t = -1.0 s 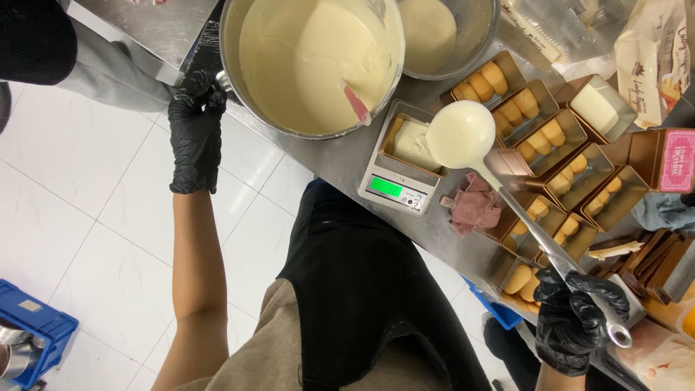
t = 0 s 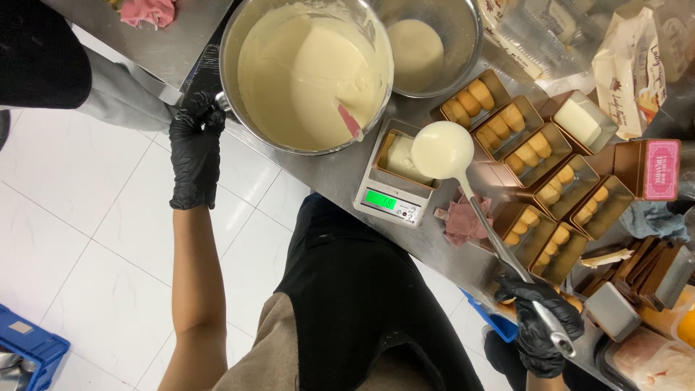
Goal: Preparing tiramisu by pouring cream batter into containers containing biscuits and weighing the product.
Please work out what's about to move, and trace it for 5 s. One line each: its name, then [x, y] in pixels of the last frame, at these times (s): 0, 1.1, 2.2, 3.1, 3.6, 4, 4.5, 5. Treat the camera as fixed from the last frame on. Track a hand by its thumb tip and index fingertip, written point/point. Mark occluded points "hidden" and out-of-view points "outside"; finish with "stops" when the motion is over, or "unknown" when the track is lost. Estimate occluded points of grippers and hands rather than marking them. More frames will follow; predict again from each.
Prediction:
long-handled steel ladle: [488, 230] [518, 225] [341, 100] [386, 79] stops
gold rectangular tin with cream: [407, 156] [407, 156] [407, 156] [424, 159] [445, 188] [460, 241] [468, 244] [466, 241]
dusty pink wiping cloth: [465, 219] [465, 219] [465, 219] [460, 219] [480, 224] [444, 203] [460, 223] [478, 240]
left hand: [220, 114]/[211, 97] [222, 107]/[219, 92] [238, 118]/[229, 103] [389, 186]/[385, 122] [389, 202]/[412, 160] [397, 230]/[434, 207] [404, 247]/[440, 208] [405, 255]/[444, 205]
right hand: [526, 305]/[522, 288] [608, 372]/[600, 359] [363, 124]/[351, 115] [462, 211]/[471, 192] [500, 220]/[506, 211] [463, 206]/[456, 192] [468, 247]/[472, 213] [465, 234]/[459, 223]

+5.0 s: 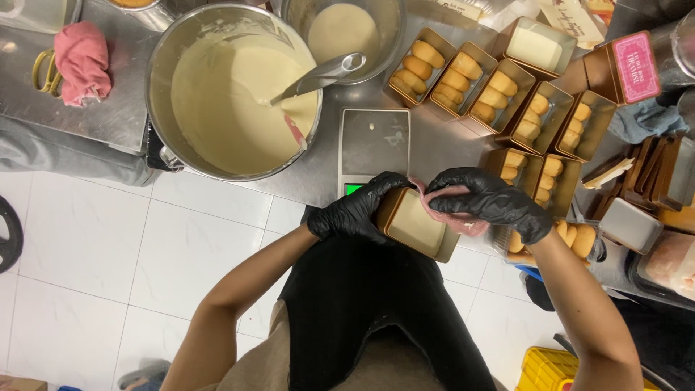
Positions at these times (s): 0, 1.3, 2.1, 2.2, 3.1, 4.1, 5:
gold rectangular tin with cream: [418, 224] [341, 212] [361, 190] [370, 187] [395, 164] [440, 169] [415, 186]
dusty pink wiping cloth: [451, 209] [389, 144] [391, 138] [443, 182] stops
left hand: [390, 243]/[411, 183] [328, 247]/[326, 181] [346, 223]/[343, 160] [356, 218]/[351, 156] [386, 200]/[376, 141] [422, 213]/[415, 145] [393, 217]/[396, 153]
right hand: [437, 207]/[431, 197] [381, 152]/[371, 146] [386, 148]/[379, 135] [400, 169]/[394, 158] [433, 203]/[434, 135] [472, 216]/[479, 131] [431, 226]/[449, 160]

